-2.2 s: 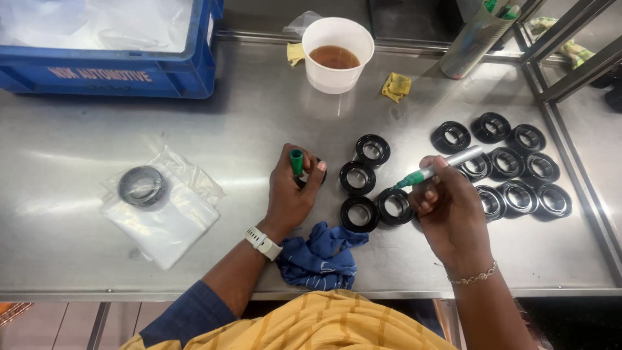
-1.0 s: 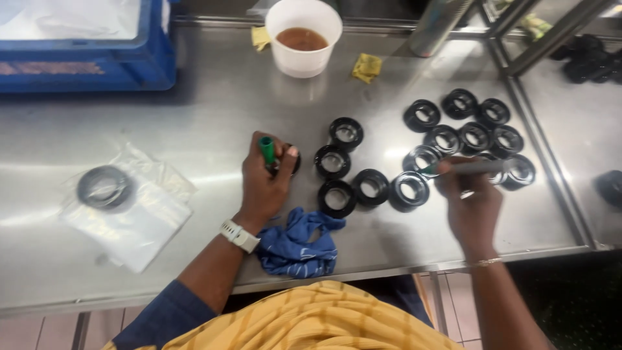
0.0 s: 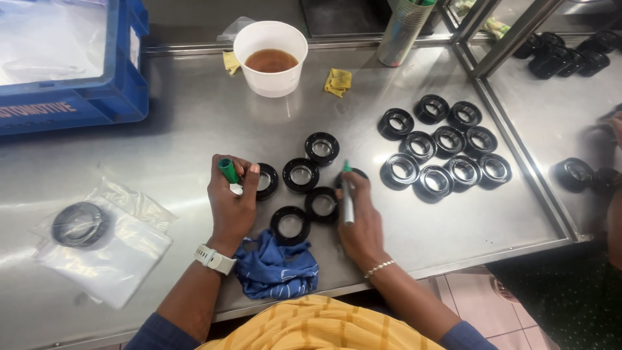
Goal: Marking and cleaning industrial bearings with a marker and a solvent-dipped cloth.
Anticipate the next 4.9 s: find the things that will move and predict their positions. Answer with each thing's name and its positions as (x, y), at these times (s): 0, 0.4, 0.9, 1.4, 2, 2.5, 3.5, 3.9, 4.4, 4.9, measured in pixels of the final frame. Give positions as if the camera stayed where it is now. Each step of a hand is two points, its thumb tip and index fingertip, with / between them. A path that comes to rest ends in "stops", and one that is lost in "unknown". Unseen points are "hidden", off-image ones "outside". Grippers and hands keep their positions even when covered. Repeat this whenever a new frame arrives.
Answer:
silver marker with green tip: (347, 194) (412, 158) (406, 170) (408, 164) (338, 172) (374, 138) (411, 98) (406, 162) (404, 158) (423, 164)
black ring bearing: (300, 175) (259, 161) stops
black ring bearing: (290, 225) (258, 231) stops
black ring bearing: (323, 204) (296, 215) stops
black ring bearing: (353, 183) (296, 178) stops
black ring bearing: (397, 122) (397, 122) (397, 122) (397, 122) (397, 122) (397, 122) (386, 121) (378, 175) (380, 185) (380, 185)
black ring bearing: (419, 146) (410, 149) (396, 153) (330, 170) stops
black ring bearing: (401, 169) (393, 173) (382, 181) (329, 200) stops
black ring bearing: (434, 181) (438, 184) (410, 197) (350, 225) stops
right hand: (345, 195)/(348, 175) (402, 151)/(404, 141) (395, 165)/(398, 154) (385, 162)/(385, 157) (324, 177)/(336, 175) (352, 142)/(359, 144) (398, 96)/(403, 94) (391, 158)/(398, 145) (388, 160)/(397, 160) (400, 162)/(405, 162)

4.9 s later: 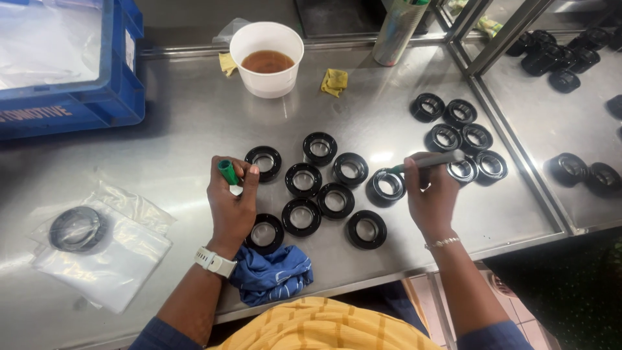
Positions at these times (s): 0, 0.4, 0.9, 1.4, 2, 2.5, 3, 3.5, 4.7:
silver marker with green tip: (426, 162) (385, 202) (393, 196) (482, 128) (408, 161) (405, 157) (374, 146) (411, 124) (452, 95)
black ring bearing: (387, 186) (387, 186) (387, 186) (387, 186) (375, 187) (343, 198) stops
black ring bearing: (461, 113) (461, 113) (461, 113) (461, 113) (461, 113) (461, 113) (461, 113) (461, 113) (450, 106)
black ring bearing: (444, 139) (444, 139) (444, 139) (444, 139) (391, 160) (363, 172) stops
black ring bearing: (475, 138) (475, 138) (475, 138) (469, 133) (419, 144) (392, 160) stops
black ring bearing: (461, 169) (461, 169) (461, 169) (456, 165) (417, 189) (379, 213) stops
black ring bearing: (490, 166) (490, 166) (490, 166) (469, 175) (445, 185) (428, 192) (406, 201) stops
right hand: (403, 161)/(407, 160) (365, 208)/(372, 204) (376, 198)/(379, 196) (479, 126)/(483, 109) (400, 166)/(404, 147) (396, 155)/(400, 139) (362, 143)/(368, 146) (397, 121)/(399, 125) (443, 92)/(455, 78)

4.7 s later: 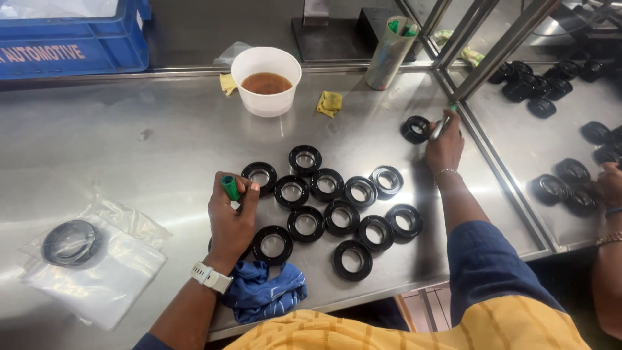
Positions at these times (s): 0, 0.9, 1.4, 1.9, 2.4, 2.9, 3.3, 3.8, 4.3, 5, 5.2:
silver marker with green tip: (442, 122) (363, 123) (347, 126) (391, 118) (410, 124) (431, 197) (420, 195) (431, 204) (392, 210) (433, 224) (420, 275)
green marker cap: (230, 188) (229, 188) (229, 189) (230, 189) (229, 189) (232, 189) (229, 187) (230, 187) (229, 186) (275, 230) (310, 262)
black ring bearing: (440, 132) hidden hidden (369, 154) stops
left hand: (257, 184)/(243, 190) (256, 183)/(243, 189) (255, 184)/(242, 191) (256, 185)/(243, 191) (256, 185)/(243, 191) (258, 184)/(243, 189) (255, 184)/(241, 189) (256, 183)/(242, 188) (255, 183)/(241, 188) (299, 221)/(282, 232) (333, 253)/(309, 271)
right hand: (434, 119)/(445, 107) (350, 125)/(354, 127) (332, 129)/(342, 129) (376, 119)/(381, 123) (394, 123)/(396, 125) (414, 197)/(419, 198) (403, 196)/(409, 197) (410, 199)/(414, 199) (376, 209)/(381, 209) (409, 221)/(406, 214) (391, 269)/(386, 255)

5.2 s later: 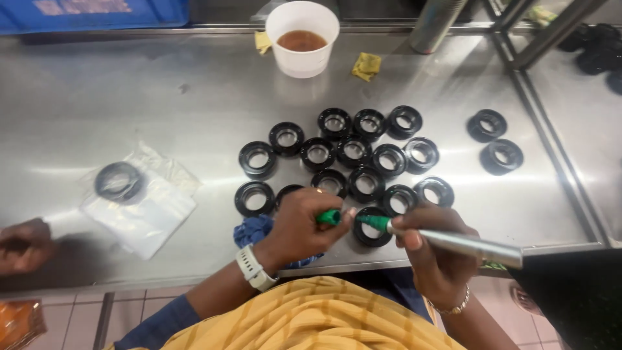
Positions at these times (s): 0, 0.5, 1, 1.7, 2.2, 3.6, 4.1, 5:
silver marker with green tip: (442, 240) (409, 264) (412, 259) (504, 117) (458, 139) (418, 84) (456, 104) (471, 145)
green marker cap: (329, 218) (350, 254) (352, 252) (240, 262) (263, 258) (272, 264) (296, 277) (336, 282)
black ring bearing: (404, 121) (404, 121) (404, 121) (404, 121) (395, 109) (372, 96) stops
black ring bearing: (433, 194) (433, 194) (433, 194) (433, 194) (438, 202) (431, 235) stops
black ring bearing: (487, 125) (487, 125) (487, 125) (487, 125) (440, 113) (398, 116) stops
black ring bearing: (502, 157) (502, 157) (502, 157) (483, 153) (443, 173) (418, 189) stops
black ring bearing: hidden hidden (540, 134) (497, 111) (462, 127) hidden (428, 132) (428, 132)
left hand: (354, 212)/(328, 226) (369, 265)/(357, 257) (376, 262)/(365, 258) (258, 239)/(243, 255) (281, 238)/(264, 255) (290, 245)/(272, 258) (313, 289)/(325, 280) (358, 304)/(344, 307)
right hand: (412, 231)/(409, 217) (376, 257)/(375, 249) (378, 259)/(376, 251) (488, 123)/(495, 105) (443, 142)/(445, 131) (401, 85)/(409, 90) (440, 99)/(444, 104) (459, 139)/(459, 143)

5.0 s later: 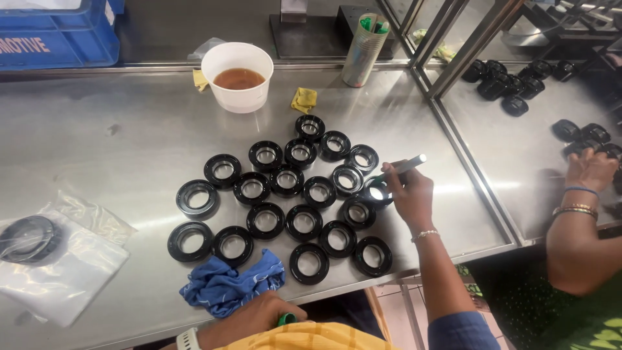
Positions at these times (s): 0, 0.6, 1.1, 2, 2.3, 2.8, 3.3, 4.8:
silver marker with green tip: (398, 169) (419, 167) (407, 227) (406, 193) (341, 262) (321, 266) (358, 234) (478, 164)
green marker cap: (286, 319) (254, 270) (257, 264) (244, 255) (268, 252) (276, 274) (304, 236) (468, 146)
left hand: (308, 339)/(296, 345) (283, 265)/(256, 277) (283, 262)/(258, 265) (273, 249)/(249, 260) (290, 249)/(268, 263) (295, 273)/(287, 277) (287, 293)/(273, 235) unknown
right hand: (387, 164)/(389, 168) (404, 161)/(401, 165) (386, 222)/(387, 231) (383, 184)/(380, 188) (319, 258)/(314, 251) (294, 269)/(291, 265) (337, 235)/(328, 232) (481, 188)/(476, 165)

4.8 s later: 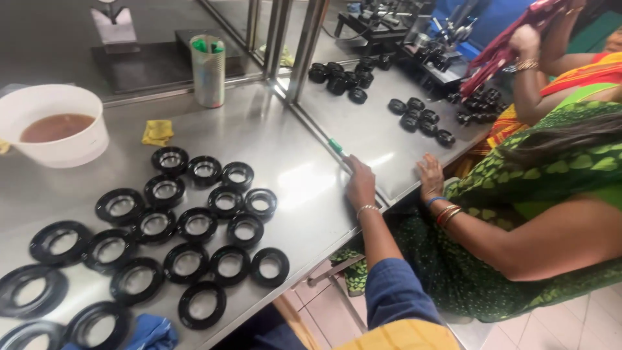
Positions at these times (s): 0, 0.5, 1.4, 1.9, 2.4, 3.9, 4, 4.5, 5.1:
blue cloth: (146, 333) (153, 343) outside outside outside outside outside outside outside
small yellow cloth: (157, 132) (157, 132) (157, 132) (157, 132) (157, 132) (157, 132) (157, 132) (159, 138) (57, 140)
right hand: (357, 177)/(347, 160) (464, 99)/(534, 106) outside/(144, 331) outside (187, 154)/(186, 149) (226, 133)/(230, 132) (237, 135)/(240, 133) (165, 143)/(177, 132) (76, 132)/(75, 125)

